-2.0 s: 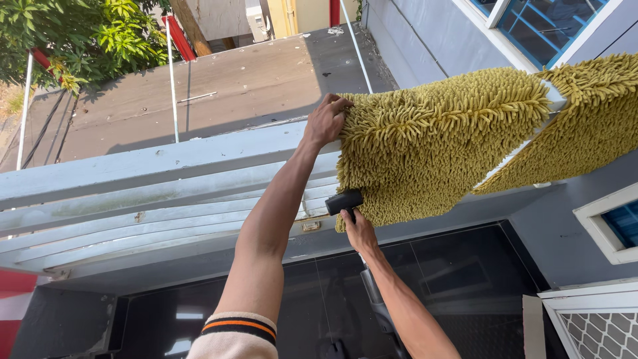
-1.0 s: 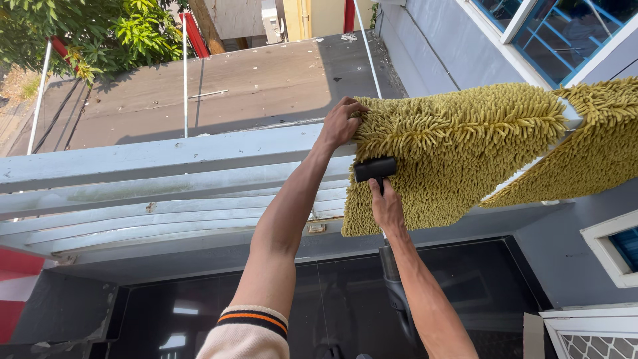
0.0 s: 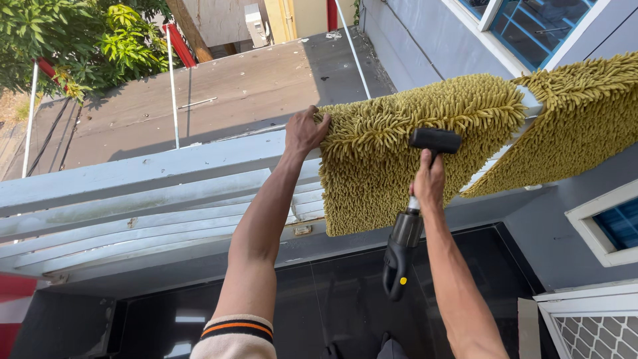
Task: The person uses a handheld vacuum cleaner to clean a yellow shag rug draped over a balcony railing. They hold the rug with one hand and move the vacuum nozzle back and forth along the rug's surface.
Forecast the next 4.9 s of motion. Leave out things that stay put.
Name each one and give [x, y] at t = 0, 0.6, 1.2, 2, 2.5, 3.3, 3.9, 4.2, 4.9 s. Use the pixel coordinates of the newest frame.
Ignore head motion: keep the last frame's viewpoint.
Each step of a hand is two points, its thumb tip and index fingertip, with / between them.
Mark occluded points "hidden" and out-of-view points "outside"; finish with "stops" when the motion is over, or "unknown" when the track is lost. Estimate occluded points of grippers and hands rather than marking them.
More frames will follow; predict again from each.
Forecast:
black handheld vacuum cleaner: [409, 220] [471, 185] [478, 193] [371, 232] [369, 235] [376, 241] [391, 259] [405, 215] [406, 260]
left hand: [327, 116]/[316, 115] [317, 126]/[318, 115] [322, 125]/[324, 115] [327, 121]/[324, 118] [326, 121]/[324, 119] [326, 121]/[327, 114] [318, 124]/[331, 107] [317, 123]/[332, 112] [336, 124]/[348, 118]
right hand: [427, 152]/[425, 148] [513, 115]/[518, 113] [505, 131]/[514, 123] [346, 159]/[352, 151] [351, 158]/[355, 155] [368, 166]/[368, 164] [374, 184]/[373, 190] [400, 135]/[398, 138] [389, 182]/[390, 185]

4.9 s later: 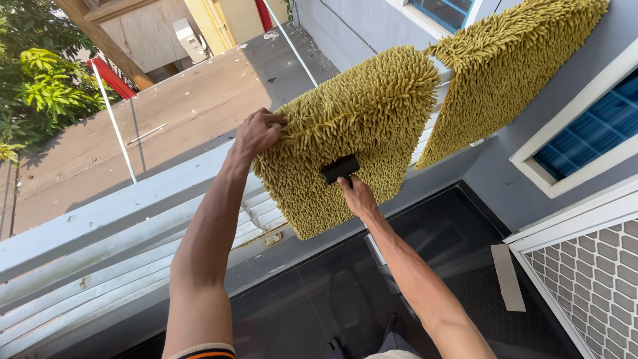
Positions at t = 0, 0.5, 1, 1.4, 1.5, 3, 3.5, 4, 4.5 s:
black handheld vacuum cleaner: [375, 244] [380, 205] [392, 223] [393, 183] [392, 186] [432, 194] [428, 178] [442, 187] [447, 180]
yellow shag rug: [349, 140] [343, 143] [346, 144] [343, 147] stops
left hand: [272, 132]/[284, 124] [307, 121]/[317, 105] [315, 121]/[320, 108] [324, 128]/[317, 112] [323, 128]/[317, 112] [340, 111]/[333, 99] [337, 109]/[330, 99] [334, 106]/[327, 101] [334, 104]/[325, 100]
right hand: [340, 175]/[344, 177] [356, 128]/[355, 134] [366, 153]/[367, 162] [377, 106]/[376, 103] [374, 107]/[373, 112] [413, 125]/[409, 132] [411, 107]/[406, 110] [427, 116]/[422, 126] [431, 110]/[426, 126]

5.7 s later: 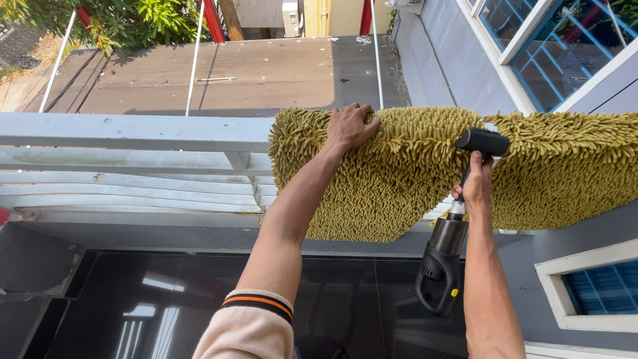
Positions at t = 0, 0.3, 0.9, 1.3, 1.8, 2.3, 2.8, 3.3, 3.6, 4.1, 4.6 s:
black handheld vacuum cleaner: [452, 227] [460, 225] [468, 221] [465, 194] [471, 252] [460, 222] [457, 249] [450, 217] [436, 240] [429, 215] [426, 247]
left hand: [377, 120]/[370, 113] [378, 117]/[363, 101] [373, 116]/[353, 108] [370, 110]/[362, 103] [372, 107]/[365, 101] [370, 104]/[362, 99] [367, 104]/[358, 98] [372, 107]/[362, 100] stops
right hand: [478, 152]/[481, 151] [481, 147]/[488, 145] [488, 141]/[492, 145] [465, 111]/[476, 118] [468, 167]/[477, 166] [461, 138]/[466, 142] [456, 163]/[460, 162] [462, 138]/[467, 138] [453, 165]/[459, 164] [441, 131]/[447, 129] [423, 165]/[434, 161]

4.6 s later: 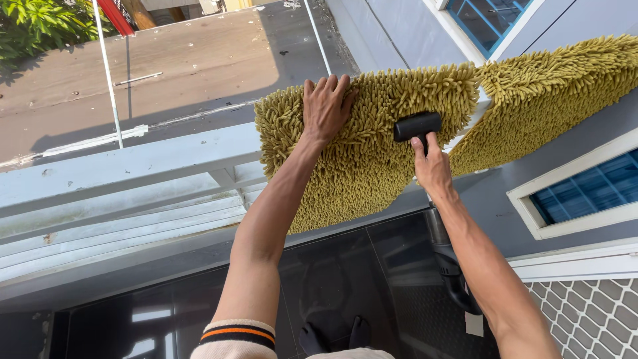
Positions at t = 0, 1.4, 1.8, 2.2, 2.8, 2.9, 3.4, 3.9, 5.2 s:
black handheld vacuum cleaner: [436, 216] [394, 195] [402, 216] [407, 212] [351, 191] [349, 197] [334, 222] [336, 224] [425, 213]
left hand: [355, 90]/[344, 84] [346, 82]/[340, 85] [342, 85]/[334, 85] [284, 96]/[268, 105] [290, 99]/[278, 106] [290, 97]/[280, 104] [283, 90]/[274, 97] [290, 98]/[280, 92] [286, 97]/[273, 102]
right hand: [415, 138]/[422, 131] [375, 109]/[380, 112] [372, 134]/[381, 133] [376, 132]/[384, 127] [317, 110]/[327, 117] [315, 114]/[326, 121] [301, 138]/[309, 141] [300, 137]/[310, 141] [445, 132]/[446, 128]

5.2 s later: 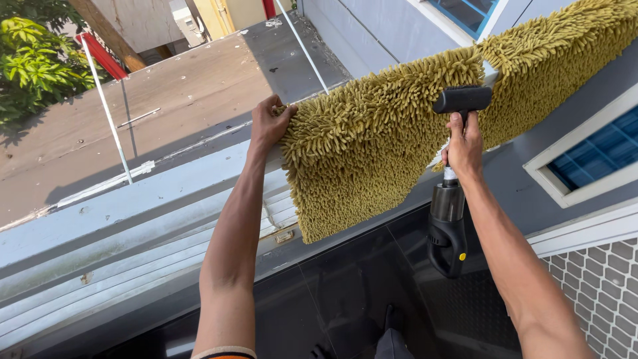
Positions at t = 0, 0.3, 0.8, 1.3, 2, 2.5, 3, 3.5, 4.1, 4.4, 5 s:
black handheld vacuum cleaner: [449, 194] [436, 165] [458, 151] [474, 141] [456, 135] [463, 144] [487, 88] [460, 139] [459, 154] [481, 115] [458, 155]
yellow shag rug: [371, 142] [371, 148] [362, 153] [368, 143] [363, 150] [367, 143] [369, 127] [369, 141] [372, 146] [379, 133] [371, 136]
left hand: [295, 106]/[282, 112] [288, 111]/[276, 118] [285, 121]/[271, 129] [277, 101]/[264, 111] [298, 123]/[260, 125] [280, 140]/[264, 132] [257, 84]/[243, 85] [267, 123]/[249, 133] [264, 143]/[256, 126] [259, 113]/[240, 106] [275, 138]/[253, 123]
right hand: [456, 113]/[455, 110] [406, 97]/[409, 90] [434, 90]/[456, 80] [445, 83]/[456, 86] [429, 84]/[434, 93] [442, 91]/[449, 100] [463, 24]/[471, 36] [453, 82]/[455, 87] [451, 94]/[461, 83] [471, 52]/[478, 39] [454, 102]/[455, 106]

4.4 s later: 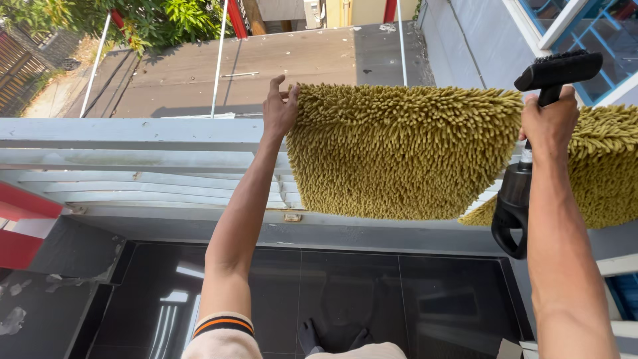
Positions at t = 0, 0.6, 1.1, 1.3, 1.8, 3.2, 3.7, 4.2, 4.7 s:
black handheld vacuum cleaner: [519, 173] [479, 206] [498, 209] [479, 212] [501, 198] [472, 204] [463, 218] [465, 225] [443, 232]
yellow shag rug: [399, 150] [393, 150] [392, 144] [394, 138] [386, 143] stops
left hand: [295, 89]/[283, 78] [302, 118]/[290, 97] [302, 115]/[287, 92] [301, 124]/[295, 91] [299, 92]/[288, 80] [293, 97]/[290, 93] [303, 101]/[297, 99] [301, 105]/[297, 103] [299, 107]/[297, 105]
right hand: [534, 102]/[548, 90] [497, 149]/[497, 154] [505, 145]/[513, 147] [492, 154]/[492, 161] [508, 130]/[507, 142] [497, 144]/[513, 143] [469, 161]/[496, 150] [473, 167]/[498, 163] [453, 168]/[472, 173]

